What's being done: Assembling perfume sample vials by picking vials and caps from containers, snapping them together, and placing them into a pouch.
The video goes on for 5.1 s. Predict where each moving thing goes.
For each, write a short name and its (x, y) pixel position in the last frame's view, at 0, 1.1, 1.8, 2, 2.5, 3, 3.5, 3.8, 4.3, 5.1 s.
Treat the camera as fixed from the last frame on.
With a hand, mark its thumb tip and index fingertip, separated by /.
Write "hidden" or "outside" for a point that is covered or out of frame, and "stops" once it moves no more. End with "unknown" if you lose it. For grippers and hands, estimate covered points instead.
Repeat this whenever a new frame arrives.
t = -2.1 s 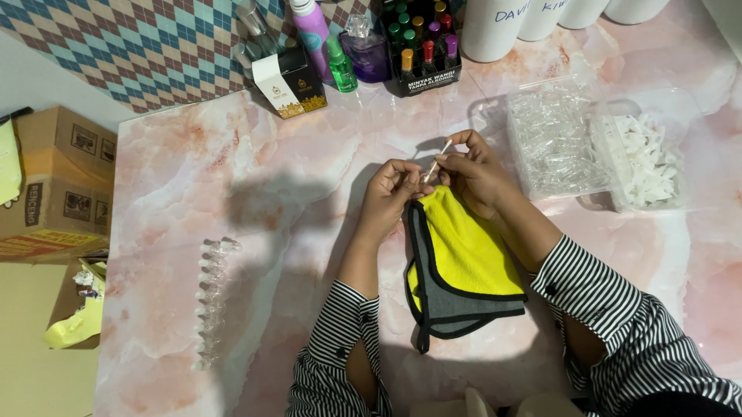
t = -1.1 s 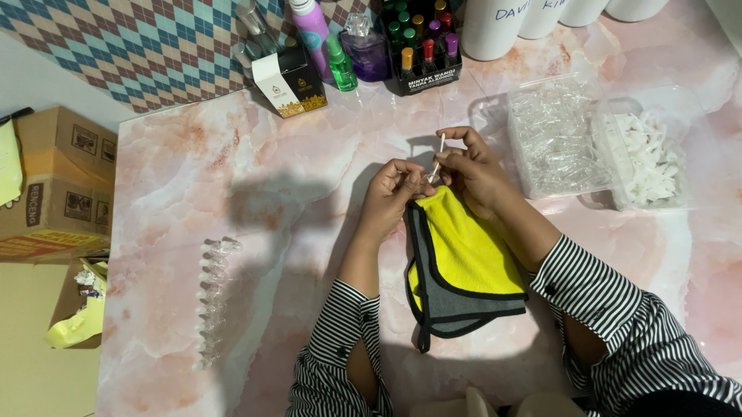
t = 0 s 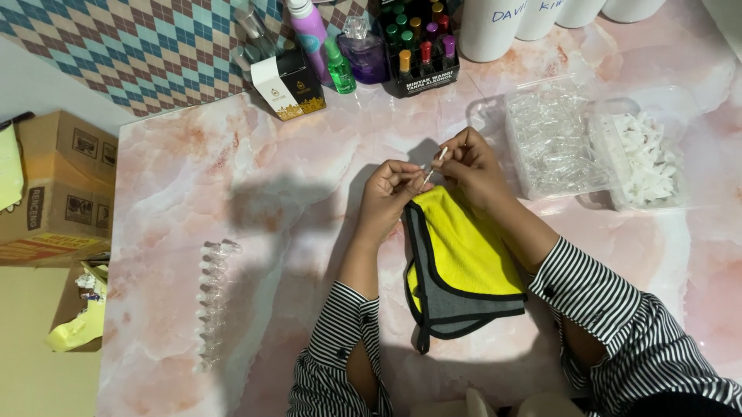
left hand: (422, 177)/(417, 168) (419, 172)/(417, 167) (425, 177)/(418, 169) (428, 184)/(413, 168) (433, 187)/(411, 163) (429, 184)/(408, 162) (412, 170)/(414, 164) stops
right hand: (436, 162)/(446, 148) (434, 165)/(451, 155) (431, 164)/(449, 156) (430, 166)/(444, 155) (444, 155)/(460, 147) (432, 164)/(450, 158) (435, 160)/(452, 151) (446, 150)/(462, 144) (442, 154)/(455, 147) (441, 153)/(453, 147)

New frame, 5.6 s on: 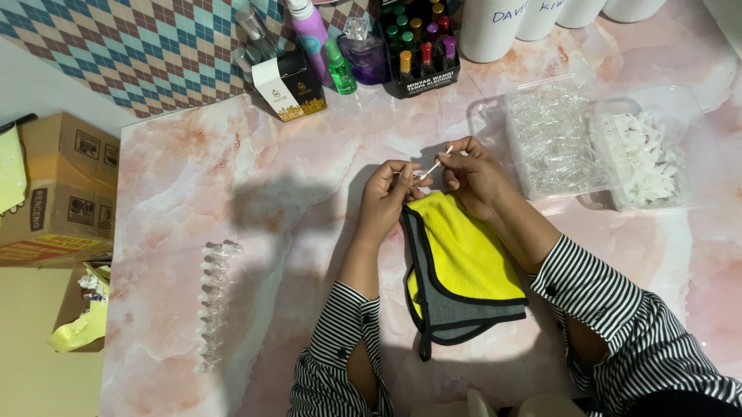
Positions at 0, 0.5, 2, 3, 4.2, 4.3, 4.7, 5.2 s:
white cotton swab: (437, 163) (434, 165) hidden (452, 187) (452, 187) hidden hidden hidden
small clear sample vial: (419, 175) (418, 171) (426, 172) (636, 223) (433, 200) (410, 192) (397, 184) (388, 183)
small white vial cap: hidden hidden hidden hidden (463, 179) (423, 177) (404, 175) (398, 171)
left hand: (411, 166)/(419, 165) (406, 165)/(415, 164) (423, 173)/(425, 157) (639, 235)/(651, 207) (438, 207)/(435, 189) (412, 195)/(407, 181) (405, 187)/(400, 171) (377, 176)/(387, 170)
right hand: (441, 156)/(451, 147) (435, 160)/(453, 152) (429, 182)/(431, 173) (632, 170)/(625, 152) (458, 185)/(470, 164) (433, 173)/(445, 155) (412, 171)/(421, 158) (407, 168)/(413, 160)

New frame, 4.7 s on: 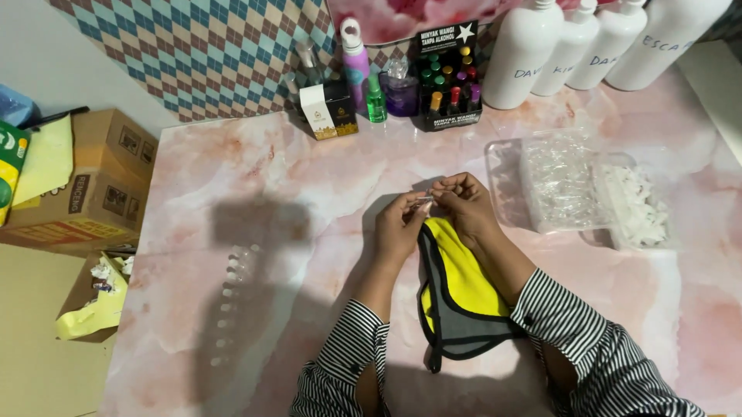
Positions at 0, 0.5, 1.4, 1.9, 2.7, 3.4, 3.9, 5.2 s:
yellow and grey cloth: (461, 295) (461, 295) (461, 295) (461, 295) (461, 295) (465, 294) (449, 269) (438, 261)
small clear sample vial: (422, 204) (414, 202) (429, 203) (417, 199) (418, 200) (386, 187) (419, 199) (421, 198)
small white vial cap: (428, 197) (423, 192) (433, 196) (422, 195) (420, 196) (379, 182) hidden hidden
left hand: (429, 207)/(425, 193) (405, 194)/(414, 191) (430, 207)/(425, 199) (413, 200)/(412, 197) (415, 201)/(413, 203) (385, 186)/(392, 188) (417, 193)/(425, 191) (416, 188)/(425, 194)
right hand: (436, 194)/(445, 183) (432, 190)/(437, 184) (431, 186)/(437, 195) (428, 187)/(426, 207) (421, 205)/(424, 204) (417, 231)/(428, 215) (435, 197)/(445, 195) (437, 192)/(433, 197)

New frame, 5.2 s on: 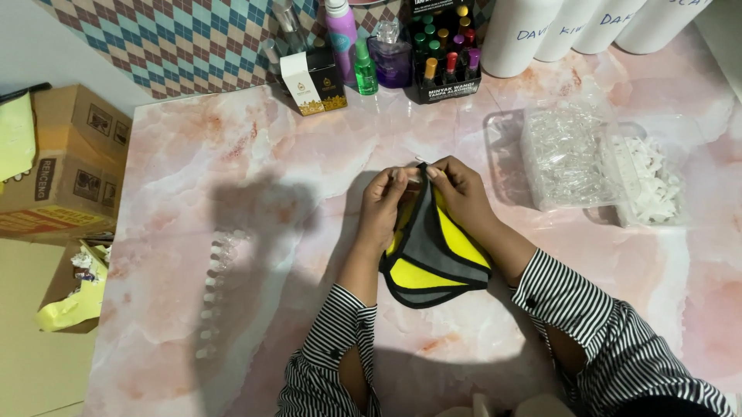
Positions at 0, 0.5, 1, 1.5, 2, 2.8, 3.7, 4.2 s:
left hand: (407, 165)/(418, 171) (410, 176)/(405, 155) (409, 176)/(406, 162) (412, 175)/(410, 158) (405, 172)/(405, 162) stops
right hand: (431, 168)/(427, 174) (422, 178)/(427, 178) (427, 172)/(431, 179) (414, 189)/(424, 178) (415, 185)/(424, 177) (422, 176)/(430, 178) (406, 195)/(419, 180) (407, 196)/(421, 185)

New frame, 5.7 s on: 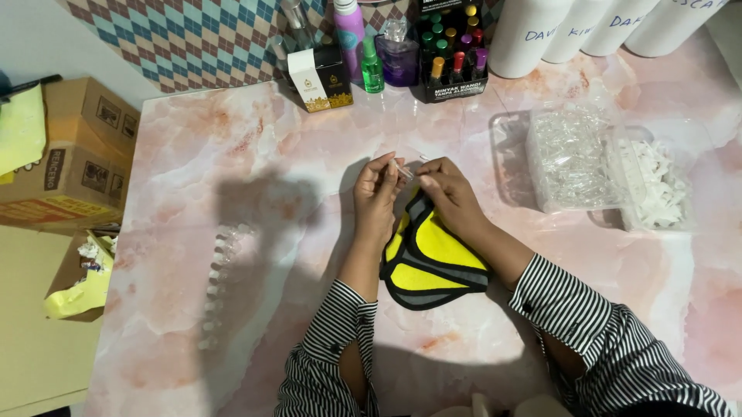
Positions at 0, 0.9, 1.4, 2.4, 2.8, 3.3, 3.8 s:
yellow and grey cloth: (432, 253) (426, 276) (406, 272) (406, 272) (406, 272) (406, 272) (528, 217)
small clear sample vial: (403, 170) (396, 214) (315, 260) (207, 276) (206, 271) (191, 247) hidden
small white vial cap: (397, 163) (359, 200) (334, 225) (230, 252) (230, 248) hidden hidden
left hand: (392, 166)/(393, 155) (405, 201)/(398, 189) (344, 253)/(324, 232) (249, 276)/(225, 276) (248, 274)/(224, 273) (336, 247)/(315, 221) (524, 233)/(520, 201)
right hand: (421, 176)/(426, 195) (409, 204)/(411, 191) (342, 226)/(340, 218) (240, 263)/(237, 240) (242, 262)/(244, 241) (342, 221)/(346, 209) (520, 213)/(524, 199)

